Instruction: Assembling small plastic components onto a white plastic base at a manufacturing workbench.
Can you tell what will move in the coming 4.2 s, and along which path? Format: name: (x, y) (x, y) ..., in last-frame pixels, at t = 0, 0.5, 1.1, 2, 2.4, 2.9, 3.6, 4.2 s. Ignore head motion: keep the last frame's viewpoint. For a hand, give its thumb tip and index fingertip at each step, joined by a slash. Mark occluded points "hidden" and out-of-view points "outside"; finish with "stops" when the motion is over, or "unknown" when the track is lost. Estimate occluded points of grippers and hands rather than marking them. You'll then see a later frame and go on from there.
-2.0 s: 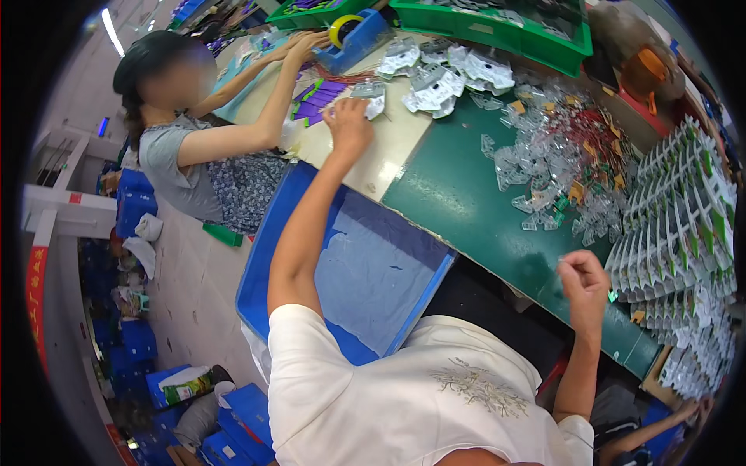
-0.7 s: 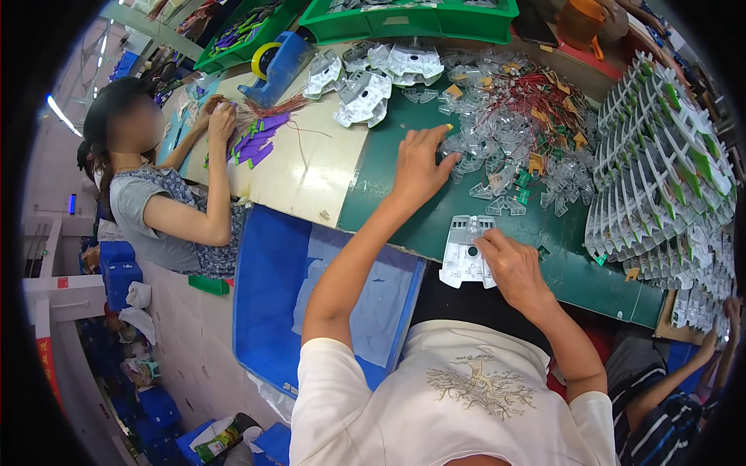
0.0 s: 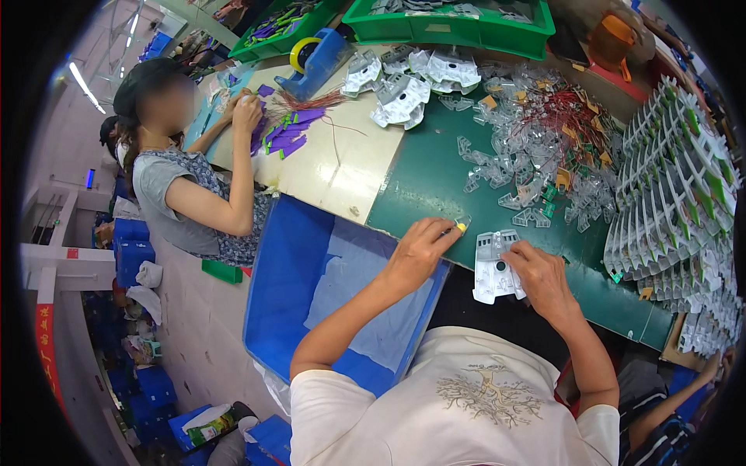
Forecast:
white plastic base: (498, 266) (501, 262) (502, 260) (500, 258) (511, 275) (694, 313) hidden hidden
green circuit board with wires: (564, 260) hidden hidden (496, 277) (504, 286) hidden hidden hidden
clear plastic piece: (462, 220) (499, 232) (499, 227) (496, 225) hidden hidden hidden hidden
left hand: (443, 241)/(457, 227) (484, 254)/(495, 243) (490, 257)/(500, 233) (489, 254)/(512, 222) (484, 254)/(502, 238) (509, 258)/(521, 250) (499, 249)/(505, 239) (511, 256)/(512, 247)
right hand: (520, 267)/(508, 255) (518, 257)/(511, 249) (516, 267)/(520, 253) (513, 282)/(510, 273) (535, 287)/(541, 279) (696, 339)/(698, 337) (708, 311)/(711, 306) (511, 160)/(516, 142)

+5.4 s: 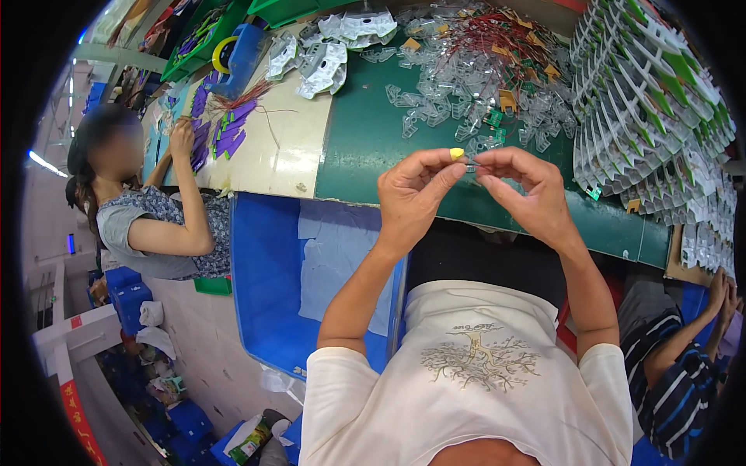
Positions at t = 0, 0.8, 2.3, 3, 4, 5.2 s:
white plastic base: (322, 69) (322, 69) (447, 206) (455, 213) (460, 214) (470, 211)
green circuit board with wires: (476, 170) (499, 201) hidden hidden hidden (460, 227)
clear plastic piece: hidden hidden hidden (407, 165) (443, 179) (447, 175)
left hand: (460, 169)/(457, 153) (443, 157)/(445, 142) (422, 162)/(413, 150) (400, 195)/(406, 176) (446, 210)/(447, 180) (441, 208)/(464, 172)
right hand: (486, 175)/(481, 162) (460, 168)/(456, 165) (461, 206)/(456, 196) (477, 212)/(463, 200) (474, 220)/(476, 203) (472, 240)/(470, 228)

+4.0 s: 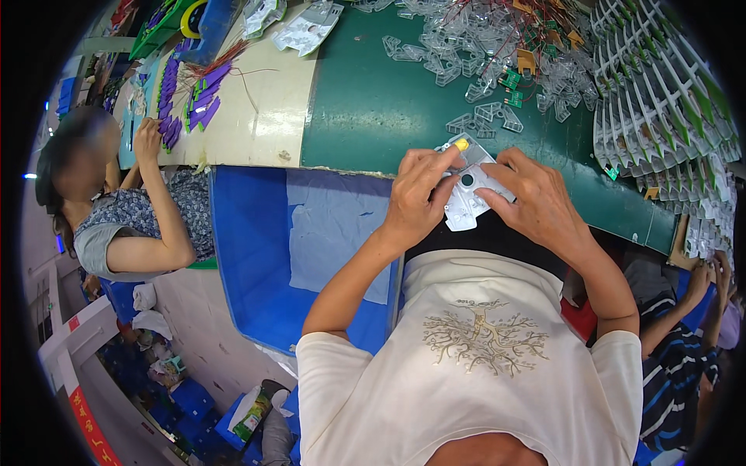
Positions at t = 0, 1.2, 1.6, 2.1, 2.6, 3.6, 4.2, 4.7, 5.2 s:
white plastic base: (467, 182) (477, 182) (472, 181) (502, 199) (725, 245) hidden hidden hidden hidden
green circuit board with wires: hidden hidden hidden hidden hidden hidden (512, 102) (542, 142) (536, 162)
left hand: (454, 178)/(459, 146) (448, 175)/(478, 138) (439, 176)/(472, 138) (438, 160)/(455, 135) (475, 164)/(487, 141) (493, 174)/(498, 159) (492, 177)/(499, 166) (495, 150)/(497, 122) (519, 166)/(519, 151)
right hand: (486, 192)/(489, 173) (483, 214)/(482, 201) (481, 210)/(481, 192) (543, 204)/(550, 196) (716, 251)/(718, 248) (504, 76)/(502, 68) (517, 14)/(505, 13) (599, 117)/(576, 173) (541, 174)/(544, 167)

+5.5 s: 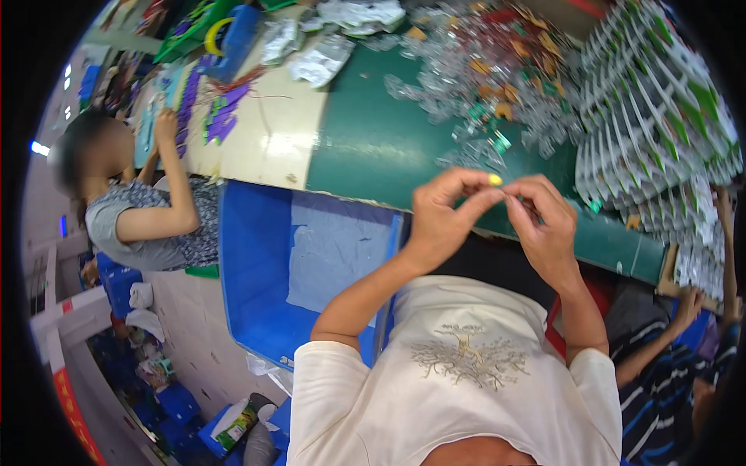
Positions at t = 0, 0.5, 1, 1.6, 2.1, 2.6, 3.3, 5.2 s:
white plastic base: (321, 59) (321, 59) (335, 59) (474, 215) (479, 223) (490, 217) (494, 219) (707, 261)
green circuit board with wires: (508, 195) (484, 179) (521, 232) hidden hidden hidden hidden hidden
clear plastic piece: hidden hidden hidden (451, 162) (462, 159) (474, 185) (493, 185) hidden
left hand: (493, 195)/(489, 181) (475, 185)/(482, 168) (321, 88)/(325, 76) (469, 254)/(474, 238) (452, 178)/(460, 158) (448, 211)/(464, 197) (484, 217)/(490, 199) (463, 187)/(476, 162)
right hand: (510, 198)/(511, 191) (483, 196)/(482, 191) (515, 202)/(516, 201) (494, 219)/(494, 211) (504, 227)/(495, 213) (515, 220)/(503, 206) (509, 224)/(518, 214) (711, 290)/(714, 284)

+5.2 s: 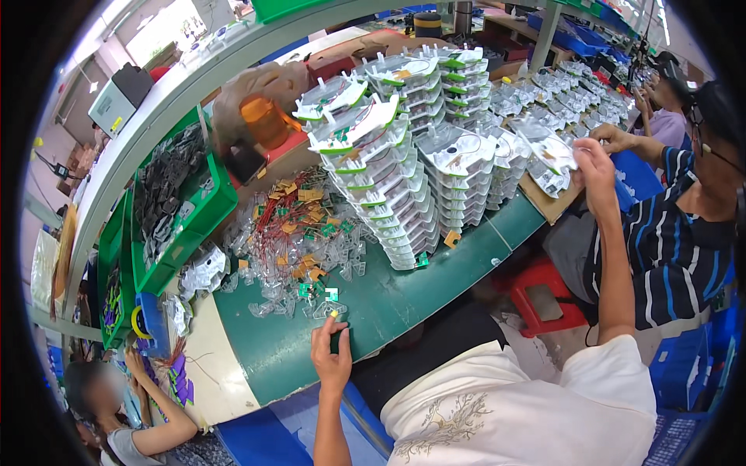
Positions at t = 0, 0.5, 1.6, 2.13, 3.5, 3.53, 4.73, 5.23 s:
white plastic base: (177, 315) (177, 315) (177, 315) (177, 315) (177, 315) (177, 315) (201, 317) (329, 351)
left hand: (344, 334)/(332, 314) (353, 328)/(345, 316) (360, 311)/(352, 303) (365, 315)/(358, 309) (332, 342)/(320, 336) (331, 343)/(319, 337) (225, 330)/(215, 323) (363, 368)/(347, 357)
right hand: (575, 155)/(572, 148) (549, 127)/(545, 121) (311, 250)/(311, 251) (322, 267)/(319, 265) (338, 337)/(335, 333) (338, 338)/(335, 335) (357, 317)/(358, 315) (347, 340)/(342, 337)

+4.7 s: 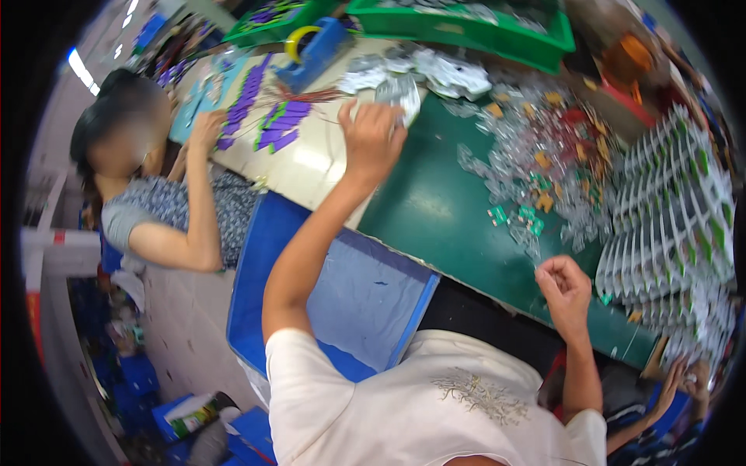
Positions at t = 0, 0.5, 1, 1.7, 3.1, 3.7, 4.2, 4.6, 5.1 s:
white plastic base: (397, 98) (488, 267) (482, 272) (486, 278) (498, 282) (499, 283) (492, 286) (684, 344) hidden
green circuit board with wires: hidden hidden (548, 289) hidden hidden (481, 294) (476, 295) hidden hidden
clear plastic piece: hidden hidden (497, 191) (448, 219) (495, 246) (495, 247) hidden hidden hidden
left hand: (401, 133)/(403, 117) (473, 300)/(482, 282) (480, 194)/(494, 187) (441, 239)/(445, 229) (484, 276)/(508, 247) (481, 273)/(509, 247) (469, 261)/(489, 243) (482, 246)/(488, 237) (491, 253)/(495, 248)
right hand: (538, 273)/(540, 273) (508, 276)/(512, 271) (497, 277)/(498, 271) (506, 287)/(501, 275) (510, 289)/(518, 277) (498, 314)/(493, 302) (519, 299)/(525, 289) (688, 372)/(692, 369) (714, 306)/(716, 302)

